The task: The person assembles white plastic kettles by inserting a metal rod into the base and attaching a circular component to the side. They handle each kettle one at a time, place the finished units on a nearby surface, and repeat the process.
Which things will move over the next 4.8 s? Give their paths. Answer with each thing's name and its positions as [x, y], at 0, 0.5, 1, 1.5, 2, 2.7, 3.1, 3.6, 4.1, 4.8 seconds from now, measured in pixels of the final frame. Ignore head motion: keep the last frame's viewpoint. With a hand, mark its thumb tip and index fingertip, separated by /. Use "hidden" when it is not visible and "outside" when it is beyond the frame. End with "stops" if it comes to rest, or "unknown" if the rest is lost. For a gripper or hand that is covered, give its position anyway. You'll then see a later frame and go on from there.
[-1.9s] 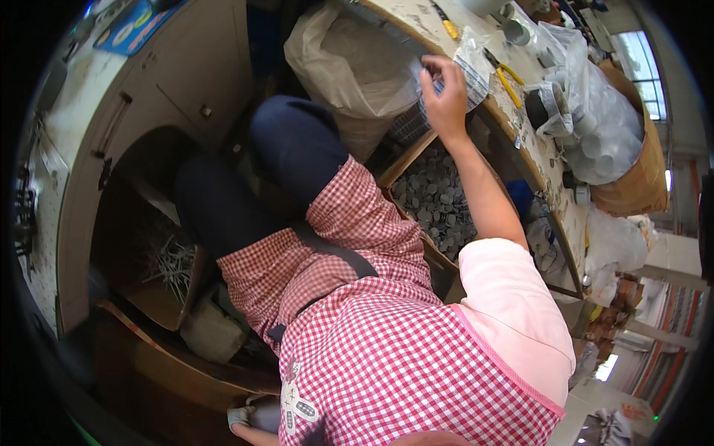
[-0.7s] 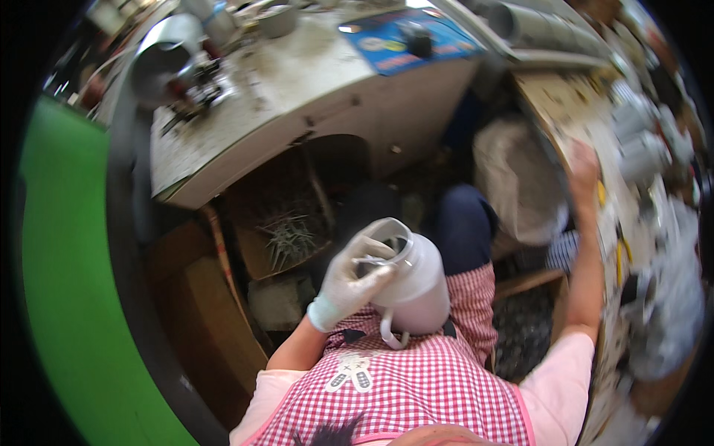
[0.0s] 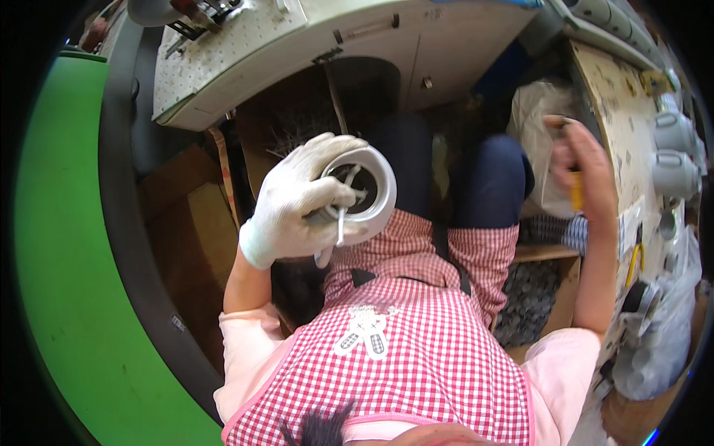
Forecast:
white plastic kettle: [357, 198] [342, 194] [346, 204] [329, 190] [245, 155] [328, 182] [340, 176] [364, 194] [374, 210] [448, 179]
yellow-handled knife: [576, 184] [536, 210] [485, 240] [426, 270] [628, 157] [632, 174] stops
thin white plastic strip: [341, 220] [408, 260] [418, 259] [387, 260] hidden hidden hidden hidden hidden hidden
left hand: [363, 230]/[346, 196] [402, 247]/[394, 232] [409, 248]/[405, 237] [382, 244]/[373, 237] [252, 165]/[228, 163] [271, 169]/[273, 177] [300, 181]/[283, 181] [381, 222]/[312, 141] [418, 256]/[385, 183] [333, 159]/[330, 153]
right hand: [578, 141]/[558, 137] [414, 213]/[439, 211] [411, 216]/[433, 219] [384, 239]/[393, 264] [622, 153]/[623, 155] [558, 165]/[564, 169] [561, 167]/[565, 167] [548, 158]/[552, 151] [414, 251]/[395, 232] [554, 162]/[535, 158]

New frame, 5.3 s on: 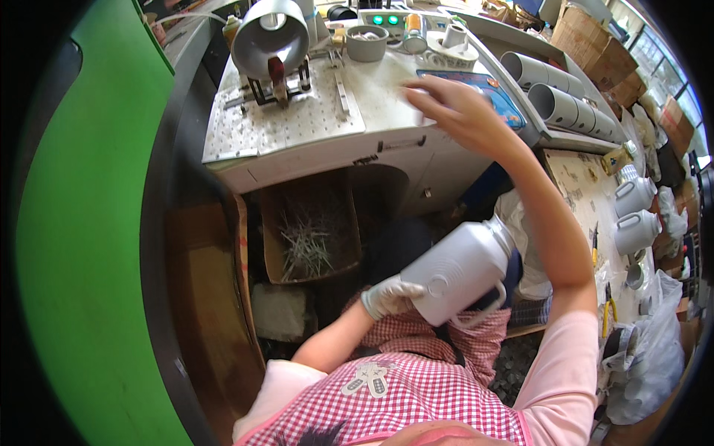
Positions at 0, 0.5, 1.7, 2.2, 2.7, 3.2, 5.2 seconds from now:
white plastic kettle: [457, 271] [448, 294] [452, 301] [430, 282] [432, 264] [436, 266] [442, 263]
white plastic kettle: [270, 39] outside hidden hidden hidden hidden hidden
left hand: [425, 290]/[442, 273] [402, 309]/[427, 293] [401, 313]/[421, 303] [382, 301]/[399, 285] [399, 286]/[408, 273] [400, 287]/[413, 276] [423, 291]/[434, 271]
right hand: [410, 95]/[407, 90] [410, 4]/[402, 15] [544, 98]/[553, 106] [531, 322]/[528, 330] [493, 354]/[501, 352] [507, 353]/[511, 352] [444, 281]/[473, 275]

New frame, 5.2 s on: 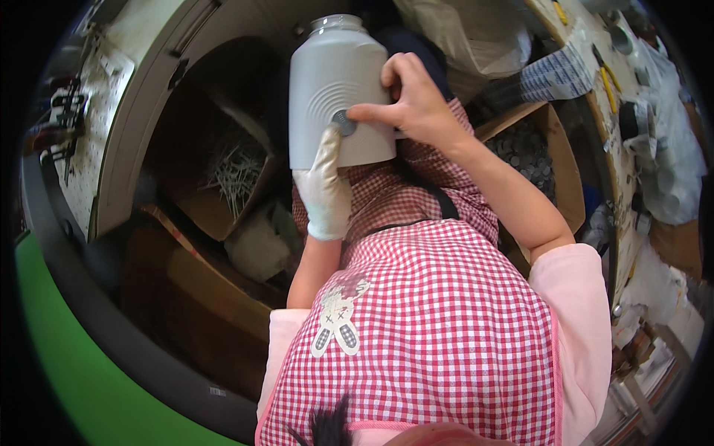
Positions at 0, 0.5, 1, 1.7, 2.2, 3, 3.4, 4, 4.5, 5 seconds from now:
white plastic kettle: [340, 98] [355, 86] [370, 76] [329, 103] [330, 108] [342, 104] [340, 81] [203, 111] hidden hidden
yellow-handled knife: [559, 11] [559, 11] [513, 27] [361, 118] [408, 99] [467, 81] [447, 40] [529, 10] [563, 4] [563, 4]
dark gray disc: [345, 123] [327, 114] [308, 126] [336, 110] [340, 111] [334, 137] [311, 129] [253, 165] hidden hidden
left hand: [342, 145]/[335, 115] [335, 119]/[319, 98] [303, 140]/[308, 118] [328, 134]/[331, 111] [330, 136]/[334, 114] [324, 148]/[323, 126] [293, 120]/[297, 106] [205, 184]/[187, 162] unknown
right hand: [356, 118]/[394, 86] [370, 78]/[393, 67] outside [381, 124]/[342, 102] [400, 135]/[347, 112] [460, 14]/[431, 14] [404, 32]/[419, 1] outside outside [479, 38]/[474, 28]

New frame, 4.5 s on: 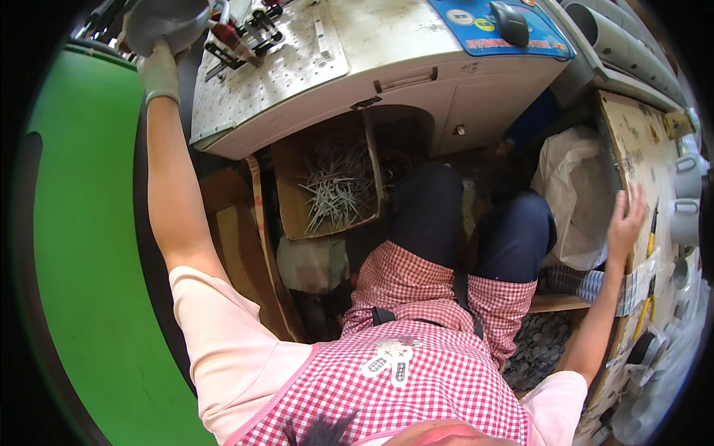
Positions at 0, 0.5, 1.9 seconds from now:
white plastic kettle: [167, 22] [208, 16] outside
left hand: [160, 37]/[163, 37] [186, 30]/[194, 35] [395, 214]/[404, 207]
right hand: [625, 196]/[635, 185] [575, 238]/[578, 226] [647, 357]/[647, 353]

